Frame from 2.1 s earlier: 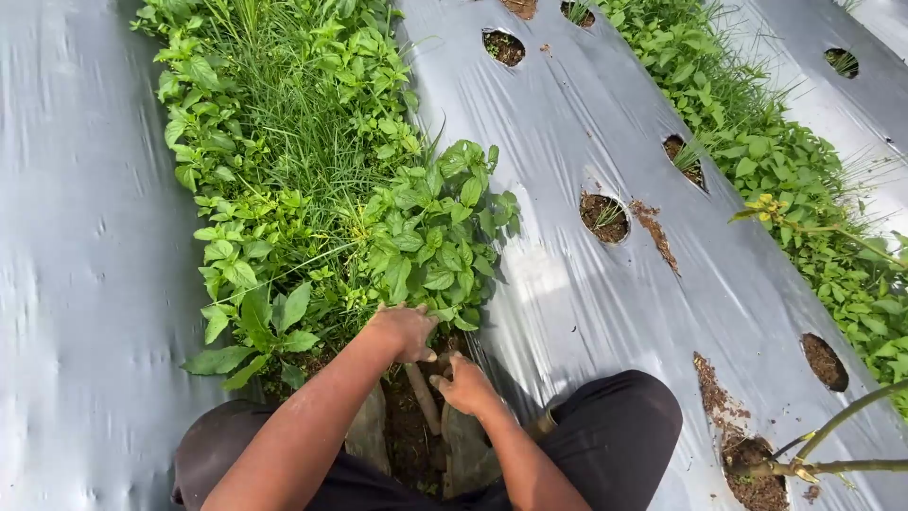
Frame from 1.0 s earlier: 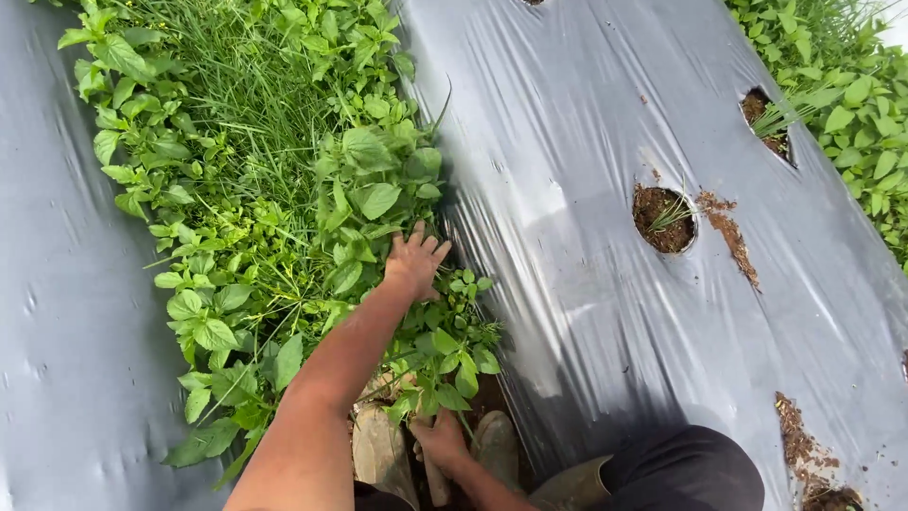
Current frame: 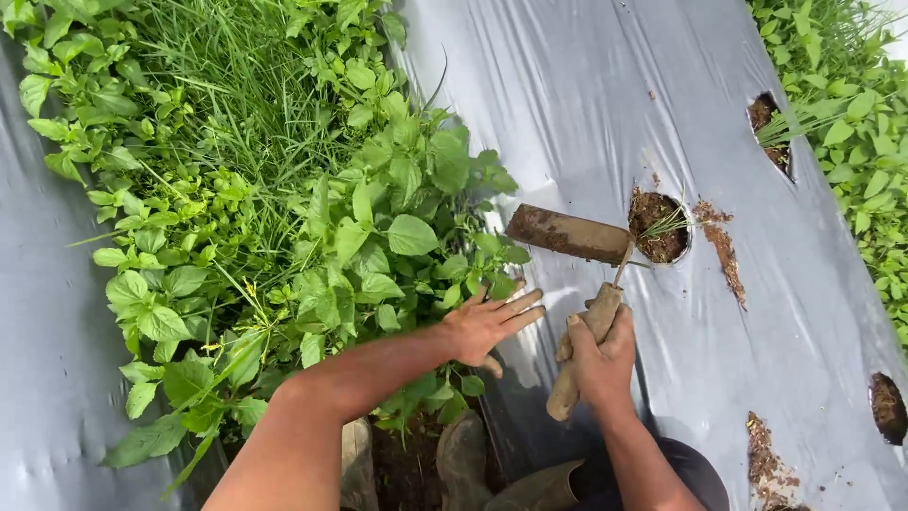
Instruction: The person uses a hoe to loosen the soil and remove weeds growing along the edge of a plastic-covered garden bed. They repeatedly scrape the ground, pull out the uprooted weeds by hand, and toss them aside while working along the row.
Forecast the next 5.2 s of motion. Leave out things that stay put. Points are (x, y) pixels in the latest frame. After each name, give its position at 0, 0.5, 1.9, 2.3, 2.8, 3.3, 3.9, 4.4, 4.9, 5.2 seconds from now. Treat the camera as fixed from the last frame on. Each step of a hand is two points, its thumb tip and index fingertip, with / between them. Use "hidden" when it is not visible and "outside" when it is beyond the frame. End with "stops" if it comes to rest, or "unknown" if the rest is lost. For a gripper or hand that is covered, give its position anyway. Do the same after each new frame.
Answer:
small hand hoe with wooden handle: (603, 284) (534, 299) (501, 343) (503, 338) (479, 337) (479, 343) (473, 351) (472, 347) (468, 328) (468, 321)
left hand: (498, 378)/(541, 312) (383, 310)/(415, 286) (432, 318)/(437, 294) (441, 337)/(446, 314) (419, 343)/(426, 333) (408, 348)/(416, 337) (405, 342)/(407, 333) (398, 351)/(407, 336) (390, 337)/(405, 315) (388, 337)/(399, 314)
right hand: (572, 319)/(585, 311) (515, 331)/(532, 322) (480, 373)/(505, 362) (490, 364)/(504, 353) (466, 366)/(479, 365) (461, 369)/(472, 376) (456, 379)/(471, 374) (452, 375)/(470, 375) (446, 350)/(461, 347) (442, 345)/(459, 346)

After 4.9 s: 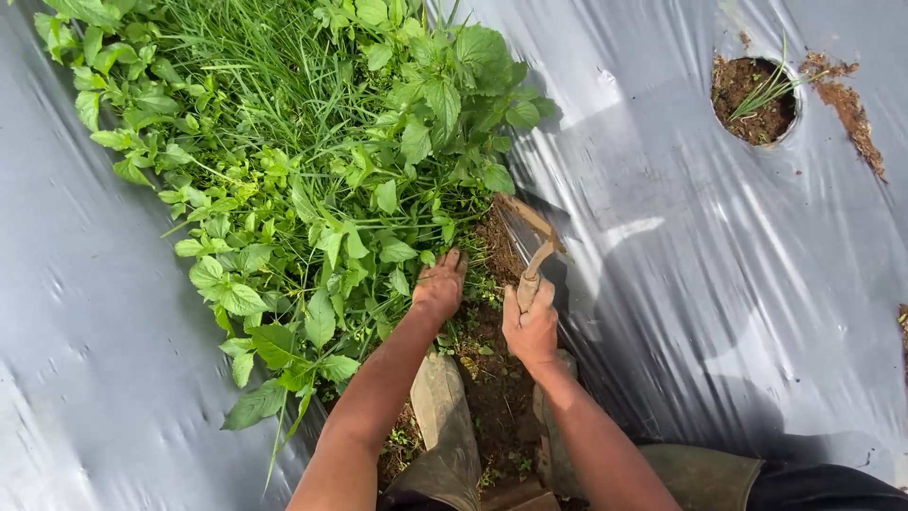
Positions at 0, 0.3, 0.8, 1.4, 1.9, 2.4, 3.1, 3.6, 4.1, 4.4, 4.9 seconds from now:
small hand hoe with wooden handle: (533, 263) (532, 256) (512, 262) (517, 250) (519, 254) (536, 235) (529, 244) (529, 269) (526, 271) (533, 278) (530, 264)
bunch of green weeds: hidden hidden hidden (423, 273) (435, 284) (438, 286) (439, 290) stops
left hand: (456, 286)/(467, 262) (454, 286)/(461, 262) (462, 291)/(456, 252) (452, 276)/(452, 270) (460, 293)/(459, 290) (463, 296)/(463, 292) (465, 307)/(466, 303) (462, 305)/(461, 305) (457, 304)/(457, 306) (457, 307)/(459, 311) (446, 304)/(456, 302)
right hand: (514, 288)/(530, 283) (509, 284)/(528, 283) (498, 286)/(511, 286) (502, 278)/(517, 279) (512, 280)/(529, 279) (524, 256)/(539, 255) (519, 265)/(538, 255) (531, 288)/(544, 271) (527, 300)/(542, 279) (537, 307)/(552, 285) (520, 293)/(538, 297)

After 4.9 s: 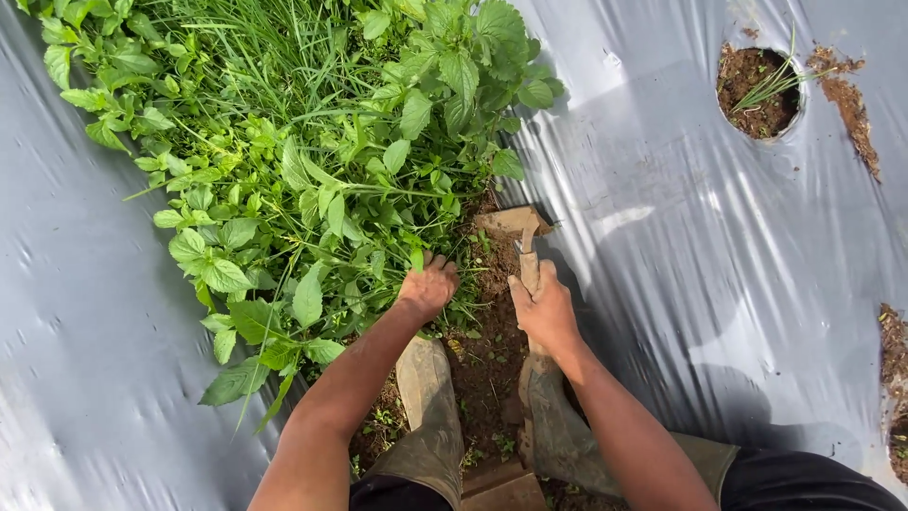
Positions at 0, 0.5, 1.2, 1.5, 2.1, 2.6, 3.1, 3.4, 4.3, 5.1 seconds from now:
small hand hoe with wooden handle: (526, 253) (533, 247) (520, 262) (527, 263) (537, 254) (521, 305) (542, 291) (564, 291) (540, 298) (569, 336)
bunch of green weeds: (428, 280) (434, 282) (435, 293) (434, 295) (434, 291) (438, 300) (427, 286) (450, 302) (423, 297) (462, 287)
left hand: (438, 290)/(448, 288) (442, 293)/(448, 291) (423, 280)/(432, 277) (430, 281)/(432, 281) (433, 268)/(459, 275) (439, 301)/(444, 306) (423, 297)/(438, 301) (445, 312)/(484, 312) (423, 310)/(435, 310) (469, 301)/(483, 301)
right hand: (515, 281)/(532, 286) (515, 270)/(530, 280) (516, 287)/(528, 278) (519, 287)/(529, 290) (519, 276)/(554, 258) (521, 331)/(533, 324) (538, 320)/(550, 320) (551, 321)/(569, 324) (518, 316)/(528, 329) (533, 348)/(547, 341)

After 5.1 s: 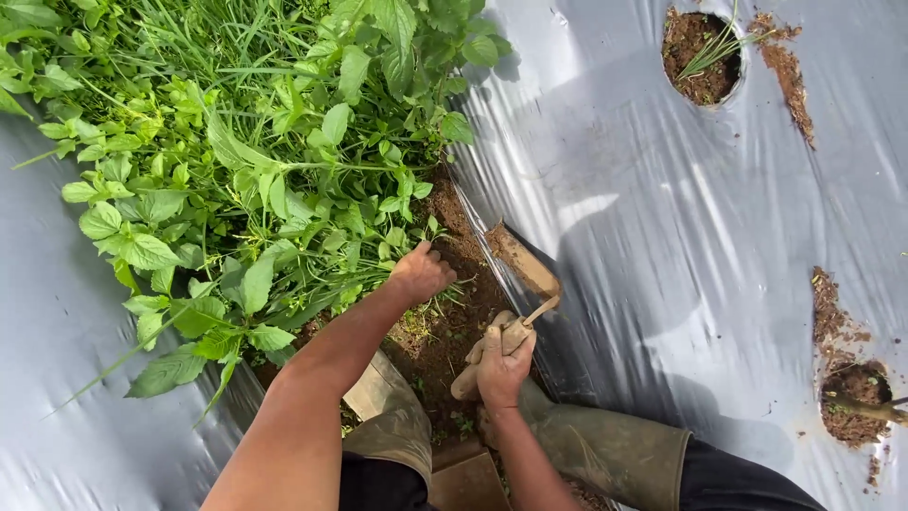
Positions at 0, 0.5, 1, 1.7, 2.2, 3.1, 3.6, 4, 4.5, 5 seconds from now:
small hand hoe with wooden handle: (524, 315) (460, 292) (458, 298) (466, 320) (448, 294) (460, 295) (429, 296) (417, 305) (429, 293) (444, 292)
bunch of green weeds: (417, 270) (355, 274) (356, 269) (355, 276) (346, 279) (340, 285) (340, 290) (332, 296) (341, 308) (351, 310)
left hand: (425, 283)/(440, 283) (373, 308)/(398, 286) (380, 270)/(375, 271) (386, 285)/(380, 286) (327, 274)/(334, 276) (339, 259)/(347, 270) (344, 264)/(345, 272) (325, 289)/(336, 287) (357, 323)/(357, 319) (365, 323)/(365, 319)
right hand: (488, 328)/(503, 321) (447, 290)/(451, 292) (441, 297)/(447, 302) (446, 318)/(452, 326) (432, 303)/(440, 312) (439, 305)/(456, 306) (414, 305)/(428, 305) (406, 321)/(418, 319) (419, 309)/(431, 305) (434, 307)/(449, 306)

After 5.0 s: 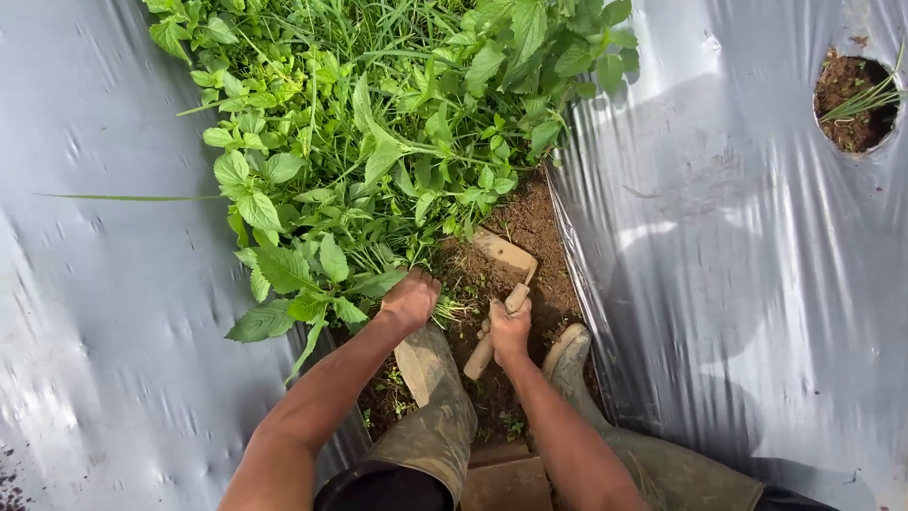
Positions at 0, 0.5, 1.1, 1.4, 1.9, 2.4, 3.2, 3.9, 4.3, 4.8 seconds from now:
small hand hoe with wooden handle: (511, 287) (519, 280) (518, 299) (516, 293) (503, 335) (501, 335) (494, 333) (471, 255) (474, 250) (469, 257)
bunch of green weeds: (409, 288) (407, 283) (407, 295) (416, 304) (414, 308) (415, 311) (406, 298) (396, 272) (400, 258) (397, 260)
left hand: (420, 303)/(420, 299) (422, 299)/(422, 292) (423, 308)/(424, 306) (431, 318)/(442, 303) (434, 315)/(432, 311) (435, 317)/(435, 314) (437, 292)/(422, 293) (372, 240)/(385, 244) (413, 250)/(419, 231) (401, 255)/(406, 242)
right hand: (499, 299)/(512, 301) (500, 298)/(513, 294) (505, 317)/(515, 314) (496, 306)/(507, 306) (492, 346)/(500, 342) (488, 341)/(502, 334) (479, 345)/(489, 345) (460, 263)/(474, 265) (460, 262)/(471, 262) (455, 270)/(466, 272)

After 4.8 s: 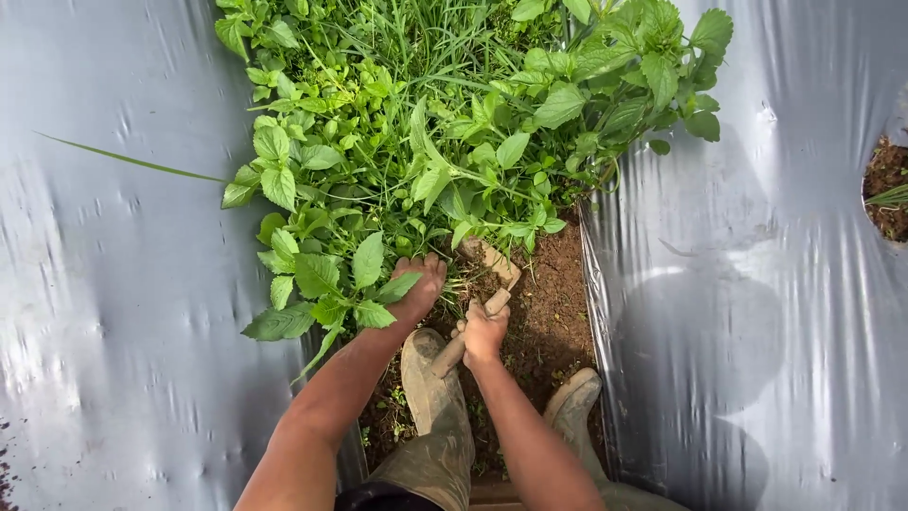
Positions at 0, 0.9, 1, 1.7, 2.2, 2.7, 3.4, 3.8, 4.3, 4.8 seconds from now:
small hand hoe with wooden handle: (494, 292) (501, 290) (481, 283) (480, 292) (515, 291) (475, 326) (478, 330) (475, 327) (481, 282) (466, 266)
bunch of green weeds: (417, 280) (401, 288) (400, 283) (398, 305) (404, 307) (373, 323) (376, 328) (372, 335) (365, 339) (365, 341)
left hand: (422, 275)/(429, 263) (395, 281)/(398, 281) (391, 284)/(394, 284) (377, 282)/(384, 293) (386, 282)/(391, 285) (401, 320)/(400, 334) (406, 327)/(402, 337) (408, 341)/(404, 347) (401, 346)/(398, 345) (399, 355)/(396, 337)
right hand: (477, 303)/(488, 306) (485, 301)/(497, 302) (478, 299)/(490, 301) (471, 301)/(483, 300) (491, 301)/(502, 302) (467, 340)/(480, 331) (471, 346)/(484, 340) (465, 341)/(477, 335) (463, 293)/(476, 291) (454, 270)/(466, 269)

